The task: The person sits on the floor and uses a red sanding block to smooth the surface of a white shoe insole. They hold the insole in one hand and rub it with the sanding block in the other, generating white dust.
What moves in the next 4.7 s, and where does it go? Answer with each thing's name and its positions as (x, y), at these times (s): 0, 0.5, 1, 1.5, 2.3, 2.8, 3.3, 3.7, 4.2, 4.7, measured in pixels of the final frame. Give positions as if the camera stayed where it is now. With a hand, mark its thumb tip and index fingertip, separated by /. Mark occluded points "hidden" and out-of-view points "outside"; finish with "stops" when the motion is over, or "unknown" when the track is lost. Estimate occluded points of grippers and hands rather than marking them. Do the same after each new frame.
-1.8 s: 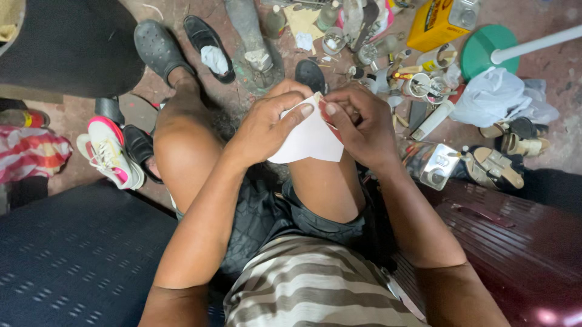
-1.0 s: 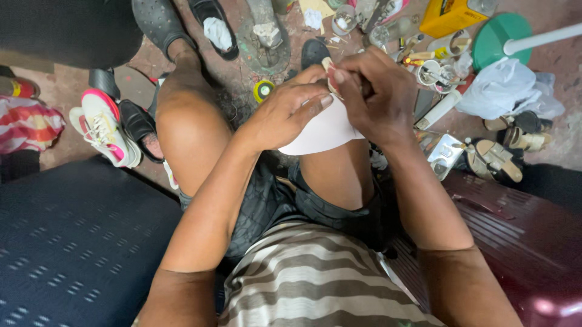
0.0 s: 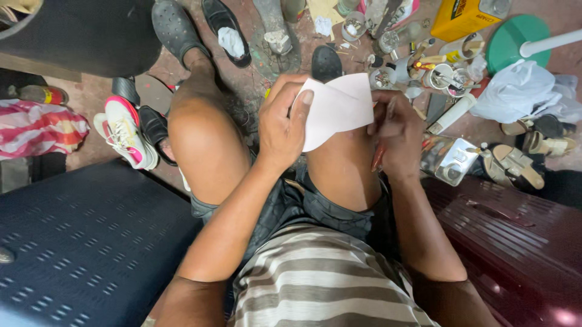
white insole piece: (326, 114) (322, 114) (297, 115) (277, 84) (280, 43) (275, 50) (272, 43) (274, 44) (268, 33) (272, 33)
second white insole piece: (355, 96) (351, 90) (392, 107) (369, 131) (340, 138) stops
red sanding block: (378, 153) (400, 147) (424, 142) (379, 148) (361, 54) (277, 18) (273, 24) (286, 19) (302, 14) (282, 9)
left hand: (308, 91)/(310, 87) (304, 102)/(309, 94) (275, 103)/(280, 99) (256, 60)/(269, 51) (264, 25)/(261, 30) (266, 26)/(261, 29) (264, 22)/(260, 25) (261, 21)/(256, 22) (259, 13)/(256, 22) (265, 14)/(256, 22)
right hand: (375, 114)/(367, 105) (398, 110)/(395, 103) (416, 110)/(417, 112) (382, 122)/(377, 132) (367, 9)/outside (270, 27)/(276, 5) (271, 28)/(271, 11) (278, 39)/(280, 24) (302, 30)/(306, 12) (289, 22)/(293, 16)

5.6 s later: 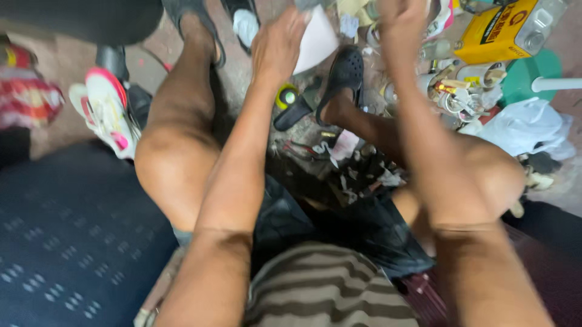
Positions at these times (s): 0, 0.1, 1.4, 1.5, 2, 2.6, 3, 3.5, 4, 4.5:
white insole piece: (316, 40) (330, 43) (395, 205) (397, 207) (410, 205) (388, 146) (396, 120) (364, 109) (381, 108) (367, 142)
red sanding block: hidden hidden (430, 183) (429, 176) (453, 165) (427, 117) (358, 134) (334, 134) (358, 127) (387, 77)
left hand: (310, 9)/(304, 8) (312, 8)/(310, 8) (391, 203)/(400, 180) (391, 206)/(398, 181) (390, 212)/(411, 180) (393, 161)/(406, 122) (385, 158)/(392, 108) (360, 145)/(368, 110) (349, 149)/(360, 99) (366, 153)/(371, 105)
right hand: outside outside/(445, 20) (429, 203)/(442, 188) (424, 198)/(436, 183) (450, 192)/(457, 169) (423, 149)/(436, 126) (385, 147)/(384, 121) (359, 141)/(354, 111) (382, 141)/(386, 119) (389, 122)/(391, 102)

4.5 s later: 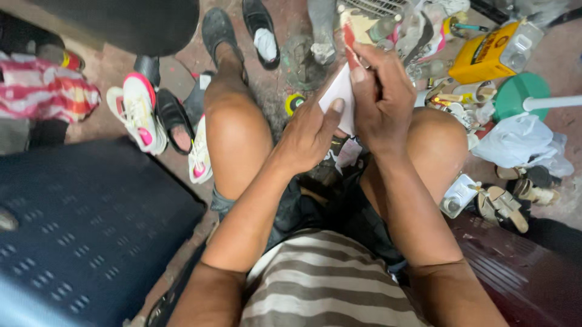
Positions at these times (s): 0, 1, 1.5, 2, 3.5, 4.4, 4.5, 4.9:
white insole piece: (339, 98) (326, 98) (335, 104) (335, 110) (329, 117) (325, 124) (335, 122) (327, 126)
red sanding block: (351, 45) (327, 80) (378, 73) (373, 79) (330, 67) (324, 80) (337, 53) (331, 73)
left hand: (338, 105)/(340, 68) (320, 102)/(331, 67) (333, 106)/(335, 83) (322, 99)/(333, 95) (328, 105)/(322, 83) (320, 103)/(324, 93) (327, 118)/(328, 103) (323, 103)/(328, 85)
right hand: (358, 85)/(357, 67) (352, 85)/(343, 58) (356, 100)/(368, 93) (351, 103)/(368, 104) (342, 87)/(339, 75) (337, 87)/(332, 76) (340, 85)/(333, 76) (342, 80)/(338, 72)

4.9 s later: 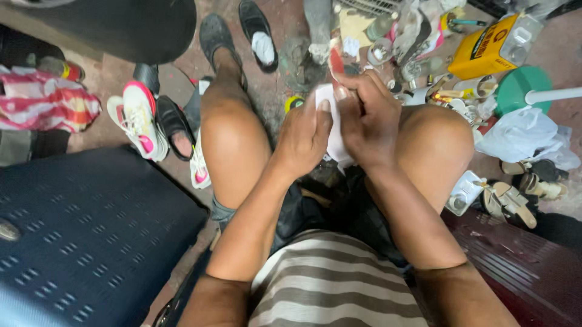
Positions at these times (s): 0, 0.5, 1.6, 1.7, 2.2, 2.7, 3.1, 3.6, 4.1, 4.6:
white insole piece: (332, 120) (335, 115) (335, 101) (332, 97) (299, 80) (323, 85) (325, 107) (328, 102) (335, 103) (342, 124)
red sanding block: (337, 65) (337, 56) (364, 39) (360, 39) (302, 9) (326, 20) (364, 35) (343, 37) (369, 52) (376, 50)
left hand: (328, 97)/(333, 77) (333, 94)/(339, 72) (339, 97)/(350, 78) (334, 96)/(349, 79) (295, 68)/(303, 61) (318, 82)/(327, 75) (306, 97)/(325, 79) (316, 101)/(332, 89) (330, 114)/(342, 86) (348, 128)/(355, 108)
right hand: (348, 73)/(344, 64) (352, 81)/(342, 68) (361, 72)/(361, 62) (362, 77)/(359, 65) (307, 64)/(304, 56) (329, 76)/(327, 69) (369, 53)/(365, 44) (343, 77)/(342, 66) (378, 81)/(371, 74) (380, 74)/(384, 58)

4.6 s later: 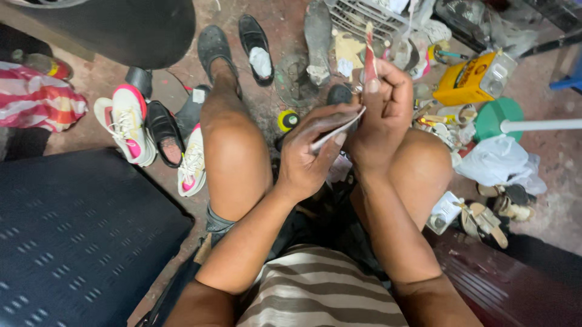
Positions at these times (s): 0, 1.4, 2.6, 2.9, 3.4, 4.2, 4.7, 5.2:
white insole piece: (336, 130) (320, 117) (324, 116) (331, 114) (331, 124) (379, 165) (363, 171) (365, 173)
red sanding block: (370, 62) (338, 81) (333, 69) (344, 61) (332, 67) (416, 139) (388, 138) (393, 127)
left hand: (343, 135)/(349, 116) (327, 121)/(331, 92) (327, 123)/(331, 98) (326, 119)/(331, 103) (329, 124)/(336, 108) (388, 146)/(391, 136) (370, 151)/(368, 140) (372, 157)/(369, 144)
right hand: (373, 84)/(377, 70) (340, 105)/(342, 97) (338, 105)/(337, 96) (353, 100)/(352, 91) (339, 97)/(336, 92) (421, 164)/(424, 161) (389, 159)/(393, 152) (388, 146)/(392, 142)

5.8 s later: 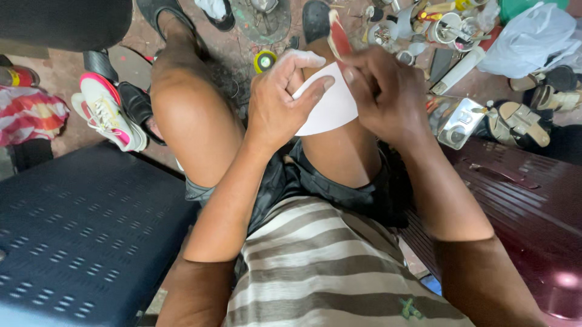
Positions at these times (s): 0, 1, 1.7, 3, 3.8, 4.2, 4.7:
red sanding block: (340, 40) (333, 33) (336, 18) (343, 46) (336, 23) (334, 30) (373, 41)
left hand: (326, 84)/(316, 67) (332, 89)/(324, 72) (333, 93)/(326, 75) (335, 92)/(329, 74) (332, 89)/(325, 72) (329, 86)/(323, 70) (319, 87)/(309, 68)
right hand: (344, 70)/(347, 60) (346, 70)/(352, 65) (350, 43)/(351, 42) (339, 69)/(345, 62) (347, 46)/(344, 44) (349, 67)/(346, 56) (372, 16)/(376, 38)

